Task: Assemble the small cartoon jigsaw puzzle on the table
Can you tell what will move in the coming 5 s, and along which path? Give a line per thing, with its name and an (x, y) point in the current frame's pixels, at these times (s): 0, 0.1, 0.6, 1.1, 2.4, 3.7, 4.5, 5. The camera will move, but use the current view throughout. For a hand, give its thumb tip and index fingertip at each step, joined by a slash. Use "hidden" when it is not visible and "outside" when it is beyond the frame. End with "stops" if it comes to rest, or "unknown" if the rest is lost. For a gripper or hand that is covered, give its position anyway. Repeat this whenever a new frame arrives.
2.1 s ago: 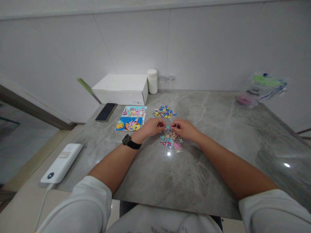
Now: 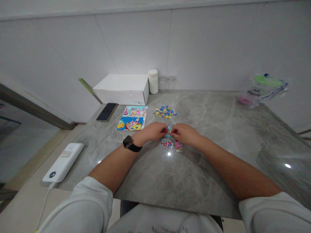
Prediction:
pink and turquoise jigsaw puzzle pieces: (170, 138) (170, 139) (170, 138) (169, 138) (173, 137) (173, 136) (175, 135) (177, 137)
left hand: (164, 134)/(166, 135) (165, 133)/(167, 134) (165, 132)/(167, 132) (161, 131)/(163, 130) (167, 145)/(167, 143) (168, 132)/(168, 133) (168, 131)/(167, 131) (169, 138)/(170, 139)
right hand: (172, 135)/(172, 135) (170, 136)/(171, 136) (171, 134)/(170, 134) (169, 139)/(170, 137) (175, 132)/(172, 131) (174, 129)/(173, 131) (177, 126)/(177, 129) (179, 143)/(177, 140)

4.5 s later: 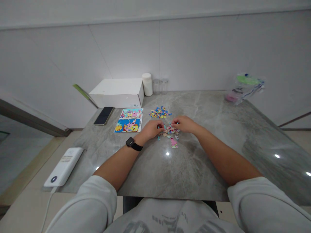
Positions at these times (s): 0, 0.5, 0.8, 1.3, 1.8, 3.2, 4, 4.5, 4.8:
left hand: (164, 130)/(163, 130) (165, 136)/(166, 137) (174, 148)/(169, 144) (174, 138)/(170, 137) (170, 141)/(169, 137) (167, 132)/(166, 135) (166, 132)/(165, 133) (170, 132)/(167, 133) (166, 131)/(165, 134)
right hand: (171, 125)/(172, 128) (175, 140)/(173, 137) (175, 142)/(174, 142) (172, 133)/(173, 132) (173, 138)/(173, 138) (172, 132)/(171, 132) (170, 130)/(170, 132) (169, 130)/(168, 131) (172, 127)/(171, 125)

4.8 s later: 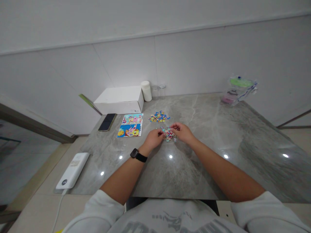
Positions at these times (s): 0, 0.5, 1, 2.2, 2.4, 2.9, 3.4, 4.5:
pink and turquoise jigsaw puzzle pieces: (168, 135) (166, 134) (167, 135) (167, 136) (167, 137) (179, 130) (184, 116) (185, 115)
left hand: (164, 135)/(164, 137) (156, 141)/(153, 129) (158, 134)/(159, 127) (161, 144)/(162, 131) (163, 143)/(165, 134) (175, 136)/(176, 132) (181, 122)/(181, 117) (181, 124)/(184, 124)
right hand: (170, 130)/(169, 129) (181, 129)/(178, 126) (177, 130)/(173, 127) (173, 147)/(171, 132) (171, 146)/(168, 134) (182, 136)/(179, 128) (186, 121)/(184, 116) (199, 127)/(195, 126)

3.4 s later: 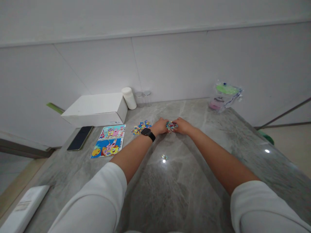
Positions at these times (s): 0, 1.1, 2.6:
left hand: (168, 132)/(169, 127) (168, 136)/(171, 136) (135, 148)/(140, 143)
right hand: (173, 131)/(172, 125) (187, 139)/(183, 138) (166, 136)/(164, 132)

